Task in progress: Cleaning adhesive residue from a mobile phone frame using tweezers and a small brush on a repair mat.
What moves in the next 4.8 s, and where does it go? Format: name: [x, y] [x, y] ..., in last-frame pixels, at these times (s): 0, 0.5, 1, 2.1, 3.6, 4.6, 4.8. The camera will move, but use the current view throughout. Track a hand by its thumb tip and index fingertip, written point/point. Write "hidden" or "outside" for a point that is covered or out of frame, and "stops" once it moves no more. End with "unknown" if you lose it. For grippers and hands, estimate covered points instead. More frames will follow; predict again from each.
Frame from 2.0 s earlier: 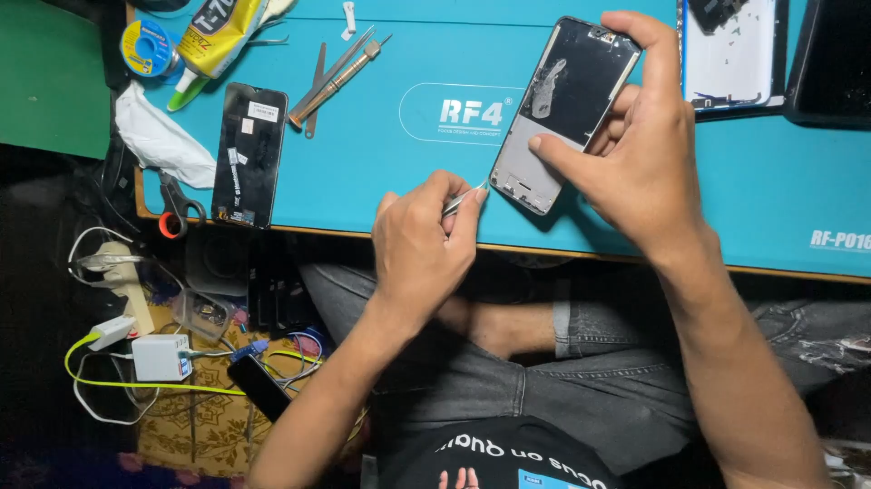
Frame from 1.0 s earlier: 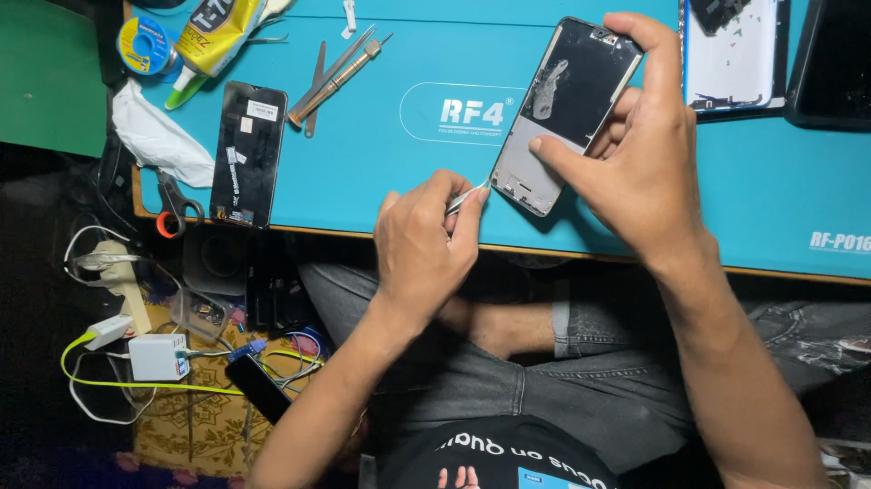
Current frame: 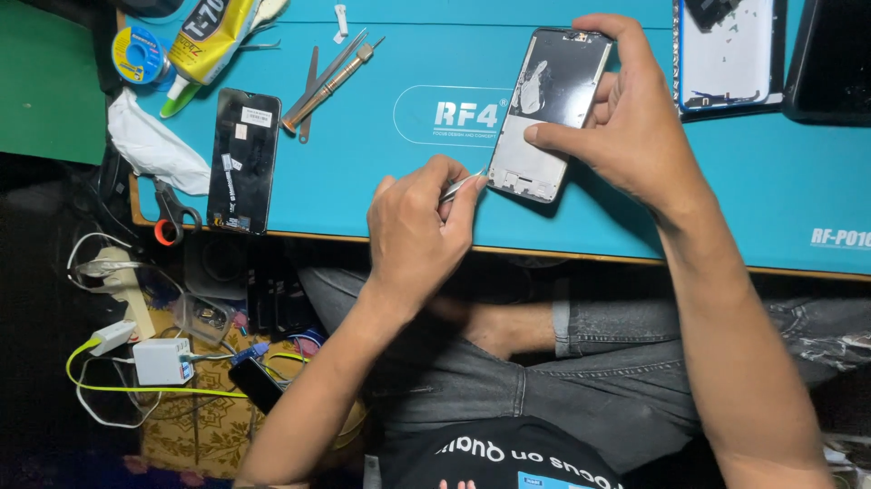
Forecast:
silver metal tweezers: [456, 187] [458, 197] [458, 182] [458, 204] [462, 211] [466, 188] [465, 208]
left hand: [477, 180]/[460, 192] [474, 192]/[459, 203] [476, 174]/[462, 189] [483, 198]/[464, 211] [482, 203]/[471, 218] [487, 177]/[473, 192] [483, 196]/[470, 208]

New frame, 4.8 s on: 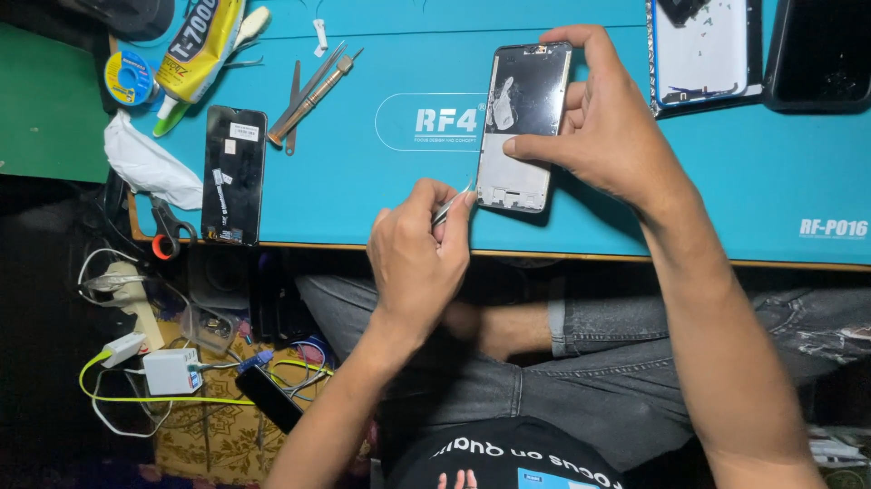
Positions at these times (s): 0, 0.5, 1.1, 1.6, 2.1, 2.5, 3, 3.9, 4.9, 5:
silver metal tweezers: [448, 211] [449, 180] [447, 188] [445, 190] [449, 183] [450, 169] [448, 184] [448, 162] [453, 126] [452, 138]
left hand: [464, 198]/[452, 210] [467, 170]/[453, 185] [467, 181]/[457, 194] [464, 182]/[454, 195] [466, 174]/[458, 187] [469, 160]/[457, 176] [468, 173]/[455, 190] [467, 148]/[454, 166] [472, 111]/[457, 133] [468, 123]/[453, 146]

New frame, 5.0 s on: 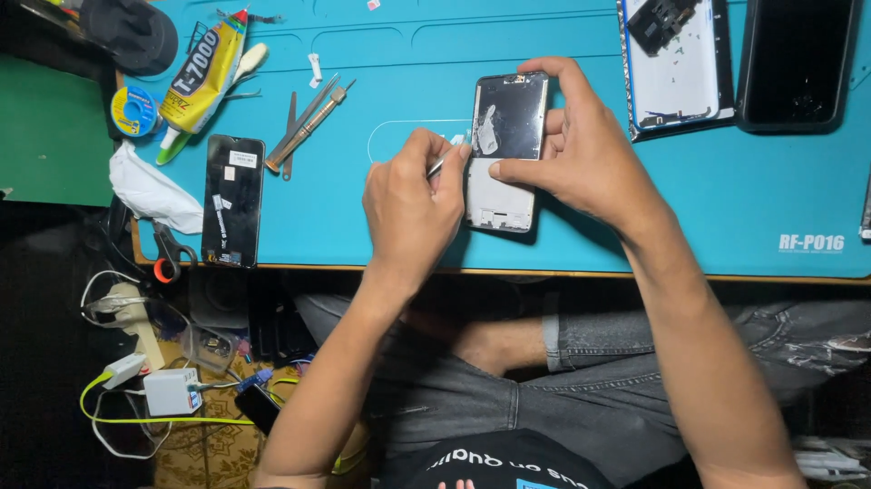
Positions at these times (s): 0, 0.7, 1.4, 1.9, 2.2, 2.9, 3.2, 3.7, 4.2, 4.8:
silver metal tweezers: [441, 162] [441, 151] [439, 143] [442, 167] [446, 148] [454, 139] [452, 159] [451, 135] [451, 114] [451, 134]
left hand: [456, 148]/[442, 169] [458, 135]/[444, 156] [454, 130]/[441, 153] [455, 155]/[440, 172] [458, 143]/[443, 158] [465, 132]/[452, 143] [463, 145]/[451, 158] [464, 120]/[452, 139] [463, 96]/[453, 117] [461, 123]/[449, 136]

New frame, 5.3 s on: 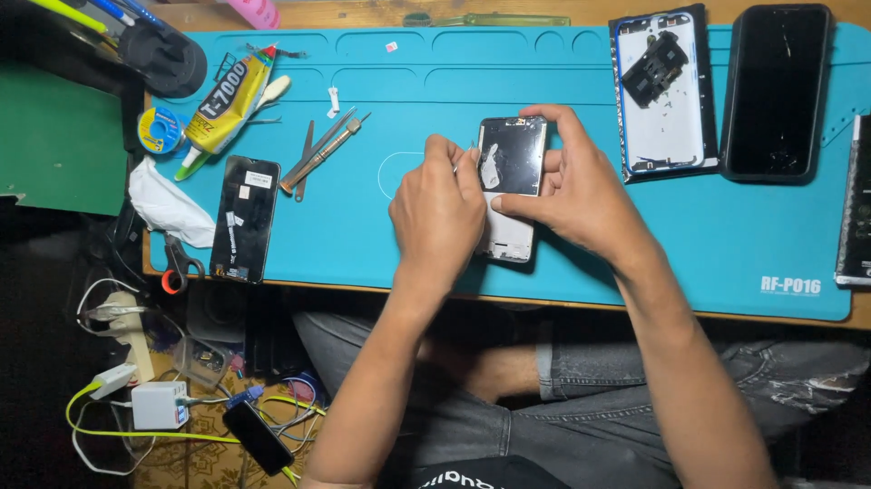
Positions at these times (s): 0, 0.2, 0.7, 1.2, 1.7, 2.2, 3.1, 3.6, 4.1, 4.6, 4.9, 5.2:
silver metal tweezers: [457, 166] [461, 139] [454, 227] [450, 208] [451, 181] [454, 163] [447, 192] [449, 178] [449, 178] [451, 172] [448, 178] [446, 190]
left hand: [466, 155]/[454, 172] [469, 128]/[459, 145] [458, 226]/[446, 233] [461, 205]/[449, 206] [462, 180]/[451, 184] [466, 162]/[451, 165] [460, 190]/[446, 195] [464, 174]/[450, 181] [465, 176]/[450, 180] [464, 169]/[451, 178] [463, 172]/[451, 179] [463, 185]/[450, 192]

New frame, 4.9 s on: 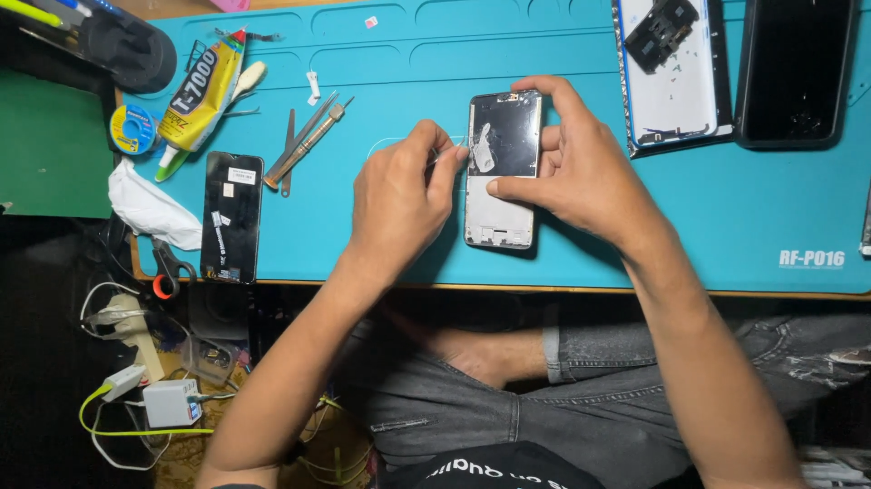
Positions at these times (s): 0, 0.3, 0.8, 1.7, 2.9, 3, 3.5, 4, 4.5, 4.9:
silver metal tweezers: [438, 159] [436, 172] [440, 141] [446, 142] [442, 158] [443, 133] [439, 240] [435, 255] stops
left hand: [454, 151]/[441, 160] [454, 166]/[442, 175] [451, 133]/[441, 145] [454, 134]/[449, 149] [457, 148]/[449, 165] [455, 125]/[446, 142] [448, 236]/[440, 241] [450, 250]/[446, 251] [449, 247]/[440, 251] [449, 248]/[445, 244]

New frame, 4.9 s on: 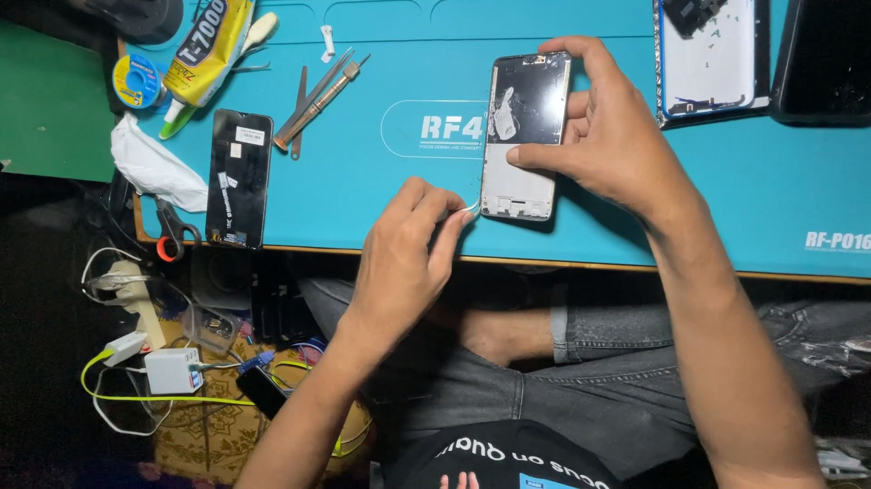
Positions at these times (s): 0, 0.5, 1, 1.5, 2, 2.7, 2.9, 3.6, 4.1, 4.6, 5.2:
silver metal tweezers: [450, 217] [455, 211] [457, 187] [457, 201] [457, 182] [458, 161] [459, 133] [458, 143] [461, 107] [457, 111] [461, 131]
left hand: [463, 216]/[459, 211] [465, 214]/[458, 209] [466, 190]/[460, 187] [466, 203]/[457, 202] [468, 185]/[457, 184] [468, 166]/[456, 170] [472, 135]/[459, 141] [469, 145]/[457, 149] [470, 112]/[458, 119] [469, 116]/[459, 124] [473, 134]/[461, 139]

